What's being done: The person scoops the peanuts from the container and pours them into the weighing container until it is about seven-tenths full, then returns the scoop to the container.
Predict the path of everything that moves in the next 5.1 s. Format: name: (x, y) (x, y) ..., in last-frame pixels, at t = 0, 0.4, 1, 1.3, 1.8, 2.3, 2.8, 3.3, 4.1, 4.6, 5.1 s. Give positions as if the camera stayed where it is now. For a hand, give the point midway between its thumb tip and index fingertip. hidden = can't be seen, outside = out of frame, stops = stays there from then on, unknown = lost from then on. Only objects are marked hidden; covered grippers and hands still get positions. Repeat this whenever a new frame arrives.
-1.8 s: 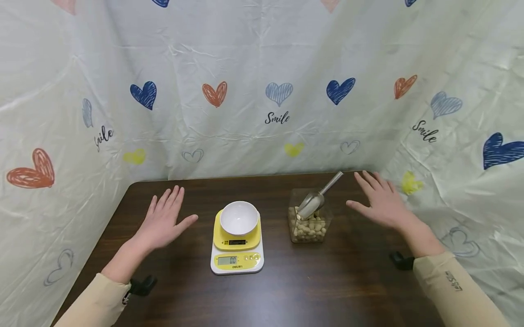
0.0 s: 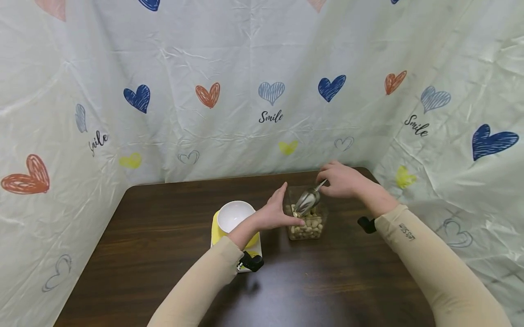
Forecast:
right hand: (326, 187) (326, 188) (322, 183) (320, 188) (322, 192) (325, 185) (322, 192) (327, 197) (328, 198) (329, 197) (333, 197)

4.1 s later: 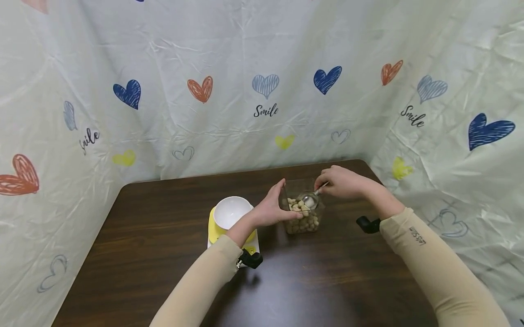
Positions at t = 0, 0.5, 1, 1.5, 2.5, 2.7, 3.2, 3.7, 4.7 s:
metal scoop: (308, 201) (309, 200) (310, 198) (310, 198) (307, 196) (309, 197) (313, 193) (317, 191) (317, 191)
right hand: (324, 192) (325, 191) (330, 191) (327, 193) (324, 190) (327, 190) (331, 188) (335, 186) (338, 187)

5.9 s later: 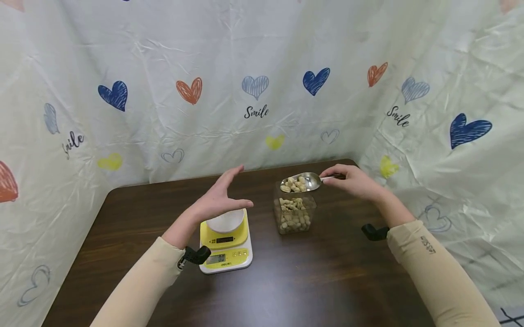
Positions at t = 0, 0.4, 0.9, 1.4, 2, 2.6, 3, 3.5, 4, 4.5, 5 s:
metal scoop: (307, 182) (294, 183) (270, 189) (254, 193) (249, 197) (253, 193) (267, 185) (294, 178) (304, 181) (302, 185) (299, 188)
scoopful of peanuts: (293, 185) (279, 186) (255, 193) (242, 198) (229, 214) (223, 220) stops
left hand: (255, 184) (228, 203) (224, 214) (225, 217) (225, 217) (225, 217) (223, 214) (231, 202) (263, 198) (285, 199) (289, 197)
right hand: (330, 179) (316, 181) (292, 185) (276, 188) (269, 190) (274, 186) (289, 180) (317, 172) (327, 175) (323, 179) (318, 181)

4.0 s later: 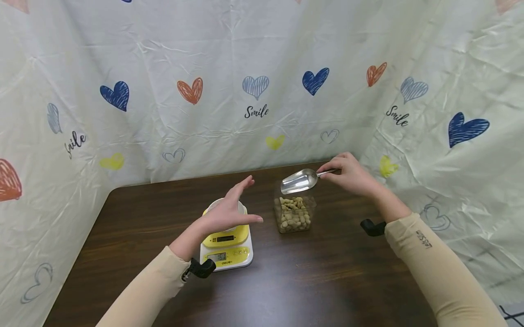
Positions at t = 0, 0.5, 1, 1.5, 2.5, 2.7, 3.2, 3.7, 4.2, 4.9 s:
metal scoop: (304, 180) (302, 184) (299, 187) (297, 188) (297, 197) stops
left hand: (263, 196) (285, 197) (289, 196) stops
right hand: (327, 174) (323, 178) (318, 180) (314, 179) (313, 188) (312, 189) (313, 192) (312, 194) (315, 192) (318, 187)

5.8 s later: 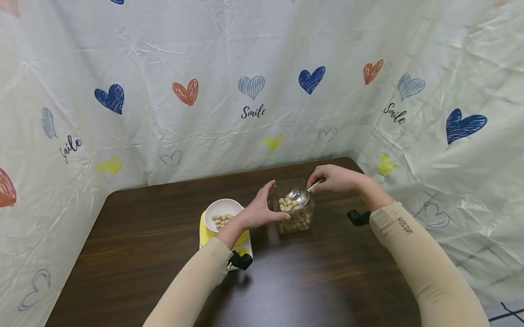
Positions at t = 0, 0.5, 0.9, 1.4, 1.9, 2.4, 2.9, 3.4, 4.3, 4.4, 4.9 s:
metal scoop: (299, 196) (300, 194) (303, 192) (308, 188) (310, 188) (304, 186) (291, 186) (272, 187) (249, 195) stops
scoopful of peanuts: (287, 203) (289, 202) (290, 199) (294, 195) (295, 194) (290, 192) (276, 191) (256, 192) (236, 202) (234, 205) (224, 218)
left hand: (289, 197) (289, 197) (289, 197) (289, 197) (287, 197) (276, 191) (237, 192) (222, 212) (224, 217) stops
right hand: (317, 190) (320, 189) (323, 185) (329, 182) (331, 183) (327, 181) (313, 182) (295, 183) (269, 189) stops

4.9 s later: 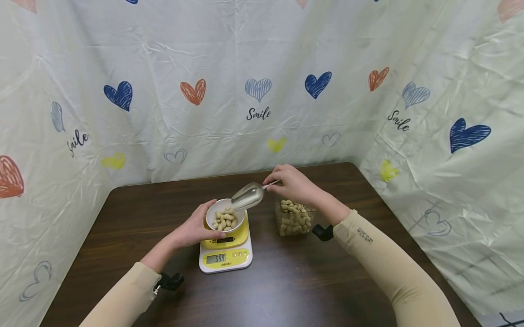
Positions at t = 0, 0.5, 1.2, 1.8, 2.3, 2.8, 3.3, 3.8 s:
metal scoop: (251, 195) (271, 184) (300, 182) (303, 187) (300, 189) (295, 194) (295, 204) (294, 205)
left hand: (227, 217) (225, 207) (269, 199) (291, 199) stops
right hand: (272, 188) (294, 179) (323, 180) (324, 182) (318, 182) (311, 187) (310, 197) (308, 197)

